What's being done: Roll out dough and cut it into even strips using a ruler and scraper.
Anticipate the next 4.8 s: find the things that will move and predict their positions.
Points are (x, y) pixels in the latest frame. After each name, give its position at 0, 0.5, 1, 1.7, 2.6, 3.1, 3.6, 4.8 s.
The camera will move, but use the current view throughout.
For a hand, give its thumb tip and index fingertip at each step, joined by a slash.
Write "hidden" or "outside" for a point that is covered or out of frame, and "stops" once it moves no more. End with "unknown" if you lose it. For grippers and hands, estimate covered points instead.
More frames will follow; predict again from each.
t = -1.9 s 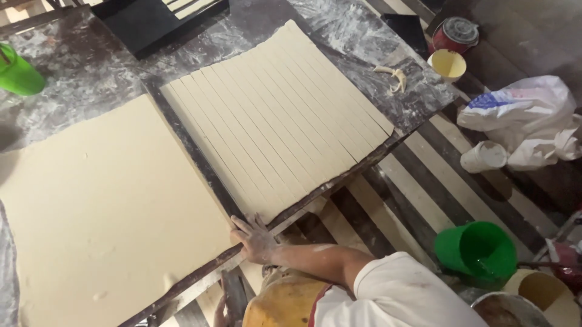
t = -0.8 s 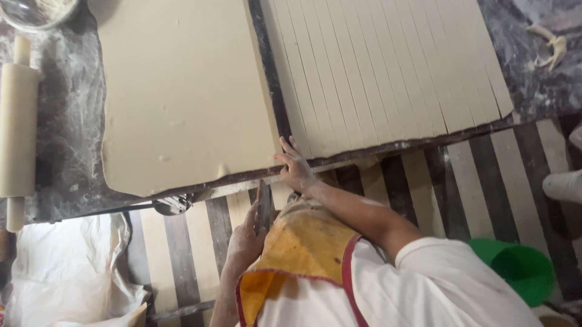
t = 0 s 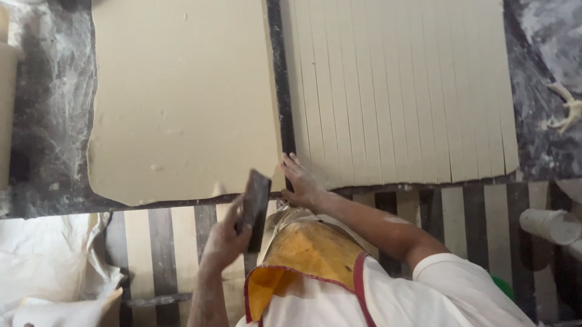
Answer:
long black ruler: (282, 82) (270, 72) (267, 74) (286, 102) (271, 116) (272, 122) (271, 102) (256, 108)
metal dough scraper: (256, 207) (240, 4) (245, 15) (270, 267) (252, 264) (252, 259) (253, 248) (234, 40)
left hand: (247, 228)/(241, 195) (241, 27)/outside (252, 31)/(241, 5) (275, 292)/(263, 262) (253, 288)/(239, 259) (252, 287)/(239, 255) (252, 273)/(240, 241) (235, 50)/(228, 26)
right hand: (283, 192)/(282, 164) (281, 162)/(275, 107) (281, 159)/(273, 103) (296, 180)/(290, 156) (271, 214)/(260, 209) (271, 215)/(261, 209) (270, 209)/(270, 209) (272, 197)/(262, 144)

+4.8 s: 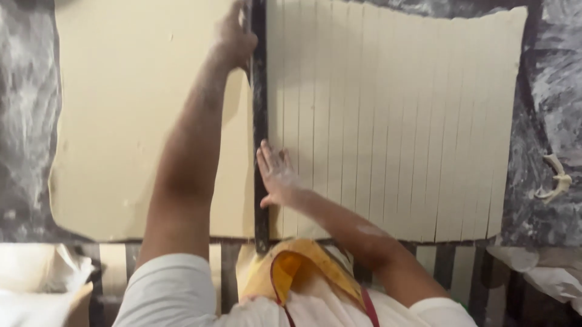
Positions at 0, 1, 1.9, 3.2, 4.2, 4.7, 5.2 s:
long black ruler: (260, 109) (266, 146) (266, 149) (249, 117) (259, 116) (261, 99) (242, 125)
metal dough scraper: (246, 27) (226, 290) (218, 300) (221, 118) (234, 255) (224, 256) (235, 274)
left hand: (247, 40)/(243, 9) (225, 317)/(219, 283) (209, 323)/(210, 292) (216, 136)/(209, 103) (226, 276)/(227, 248) (217, 280)/(216, 246) (231, 297)/(227, 267)
right hand: (262, 208)/(260, 150) (262, 231)/(249, 220) (248, 240)/(238, 229) (250, 220)/(250, 162) (258, 208)/(259, 147) (252, 211)/(248, 194) (243, 212)/(230, 202)

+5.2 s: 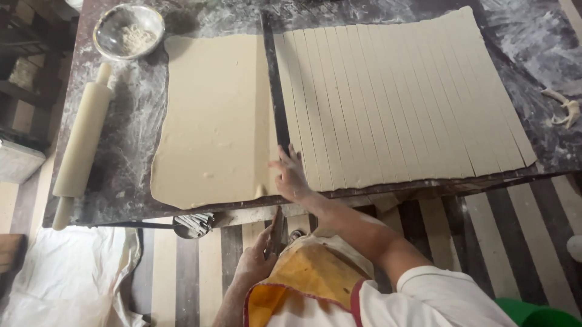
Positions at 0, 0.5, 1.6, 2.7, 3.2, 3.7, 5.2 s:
long black ruler: (277, 98) (294, 114) (298, 122) (299, 124) (287, 127) (289, 126) (274, 144)
metal dough scraper: (276, 232) (275, 239) (270, 244) (271, 232) (267, 118) hidden (249, 272)
left hand: (272, 255)/(268, 225) (268, 260)/(268, 232) (264, 263)/(264, 236) (258, 255)/(264, 224) (266, 132)/(259, 109) (277, 65)/(278, 68) (243, 297)/(243, 265)
right hand: (280, 174)/(270, 165) (285, 203)/(278, 195) (289, 215)/(284, 198) (290, 218)/(289, 196) (291, 202)/(288, 159) (295, 200)/(290, 159) (268, 214)/(259, 203)

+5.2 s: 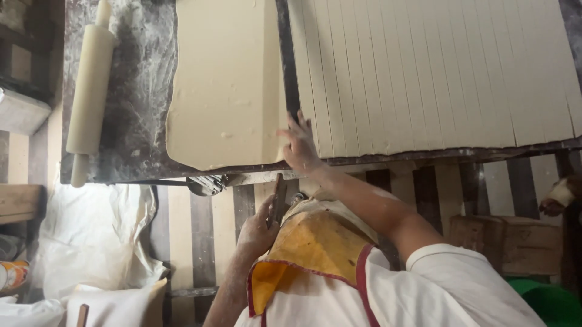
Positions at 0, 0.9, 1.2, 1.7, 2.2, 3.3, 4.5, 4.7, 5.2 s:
long black ruler: (288, 64) (303, 73) (304, 62) (298, 60) (290, 53) (316, 56) (323, 86) (314, 89) (293, 88)
metal dough scraper: (277, 200) (278, 197) (283, 185) (278, 83) outside (289, 208) (301, 206) (288, 218) (267, 62)
left hand: (275, 223)/(270, 194) (275, 219)/(271, 191) (278, 206)/(275, 179) (273, 102)/(266, 74) outside (288, 229)/(282, 202) (296, 230)/(293, 201) (282, 234)/(280, 205) (266, 77)/(257, 52)
right hand: (289, 143)/(278, 132) (301, 162)/(292, 154) (302, 160)/(294, 149) (307, 147)/(299, 103) (304, 143)/(296, 97) (319, 160)/(309, 147) (317, 173)/(311, 159) (309, 185)/(310, 155) (304, 166)/(298, 118)

